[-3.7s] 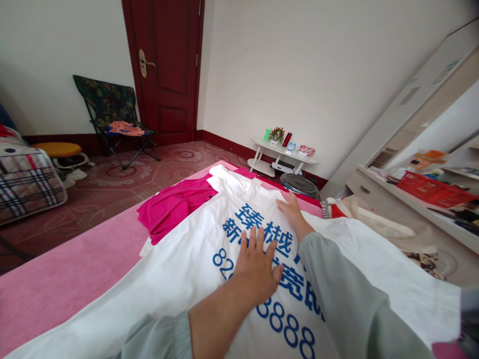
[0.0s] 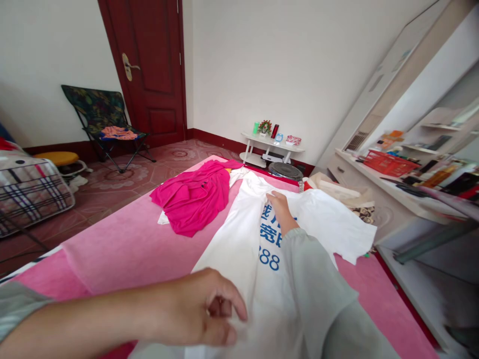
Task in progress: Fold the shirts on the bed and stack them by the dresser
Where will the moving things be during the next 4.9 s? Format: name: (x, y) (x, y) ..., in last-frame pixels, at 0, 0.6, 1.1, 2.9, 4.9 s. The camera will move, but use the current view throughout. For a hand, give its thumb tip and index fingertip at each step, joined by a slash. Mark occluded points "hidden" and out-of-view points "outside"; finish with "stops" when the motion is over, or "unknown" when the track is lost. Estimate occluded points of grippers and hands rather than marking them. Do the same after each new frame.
white T-shirt with blue print: (258, 264) (265, 254) (265, 245) (268, 249) (265, 243)
left hand: (234, 357)/(239, 340) (257, 225)/(256, 213) stops

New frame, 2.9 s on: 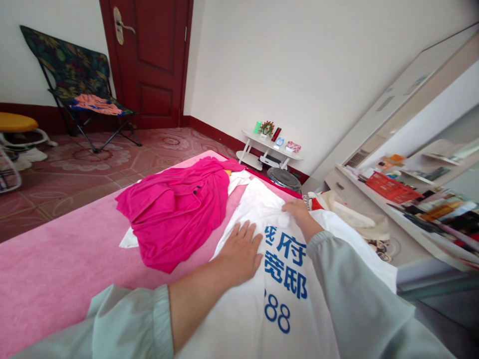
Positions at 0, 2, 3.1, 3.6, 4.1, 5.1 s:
white T-shirt with blue print: (269, 284) (271, 284) (270, 285) (274, 294) (270, 310) (273, 343)
left hand: (263, 255)/(262, 237) (261, 255)/(262, 239) (268, 262)/(268, 260) (263, 281)/(267, 276) (268, 272)/(269, 275) (229, 229)/(226, 231)

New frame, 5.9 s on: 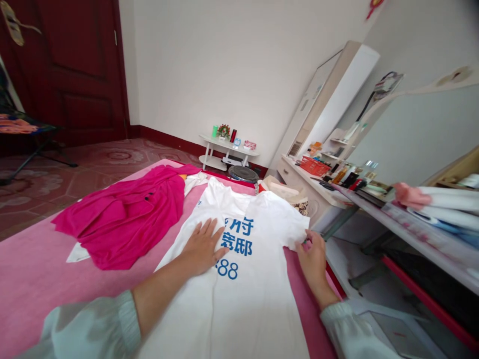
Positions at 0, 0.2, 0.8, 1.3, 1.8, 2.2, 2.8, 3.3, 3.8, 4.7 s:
white T-shirt with blue print: (232, 269) (230, 268) (227, 280) (212, 297) (216, 307) (212, 307) (212, 272) (220, 247) (216, 244) (222, 240)
left hand: (228, 247)/(224, 228) (227, 247)/(224, 228) (221, 230)/(222, 222) (209, 220)/(209, 211) (214, 236)/(219, 217) (215, 222)/(217, 223) (209, 209)/(214, 208) (211, 214)/(210, 206) (212, 215)/(216, 206) (211, 212)/(209, 199)
right hand: (295, 241)/(301, 232) (296, 239)/(302, 238) (296, 224)/(298, 222) (226, 210)/(228, 205) outside/(284, 338) outside unknown

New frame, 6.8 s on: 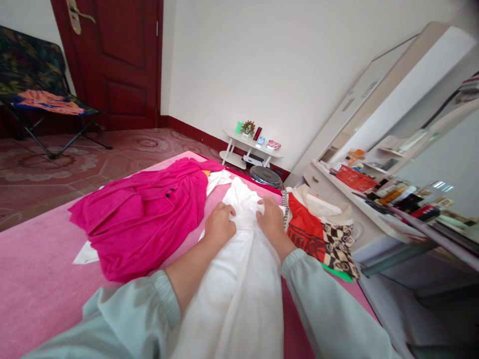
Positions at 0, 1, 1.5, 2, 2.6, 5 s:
white T-shirt with blue print: (241, 265) (238, 259) (236, 279) (216, 357) outside (225, 330)
left hand: (227, 223)/(236, 216) (228, 226)/(239, 225) (227, 223)/(238, 219) (203, 253)/(220, 245) outside (160, 318)/(155, 324)
right hand: (261, 213)/(259, 205) (250, 200)/(253, 200) (244, 211)/(250, 202) outside/(267, 324) outside outside

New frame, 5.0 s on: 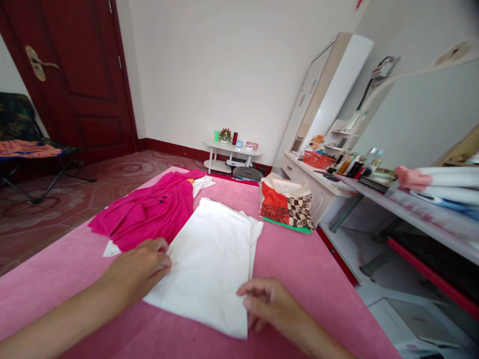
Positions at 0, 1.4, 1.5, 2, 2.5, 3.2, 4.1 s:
white T-shirt with blue print: (213, 264) (214, 255) (215, 255) (215, 264) (210, 263) (206, 260) (217, 252)
left hand: (171, 267)/(169, 274) (241, 306)/(240, 307) (249, 305)/(242, 307) (179, 256)/(177, 244) (178, 261)/(168, 265) (173, 263)/(170, 267) (203, 205)/(202, 206)
right hand: (242, 299)/(239, 297) (268, 218)/(267, 216) (269, 218)/(268, 215) (237, 217)/(230, 217) (215, 203)/(214, 203) (212, 208)/(207, 202) (158, 297)/(162, 262)

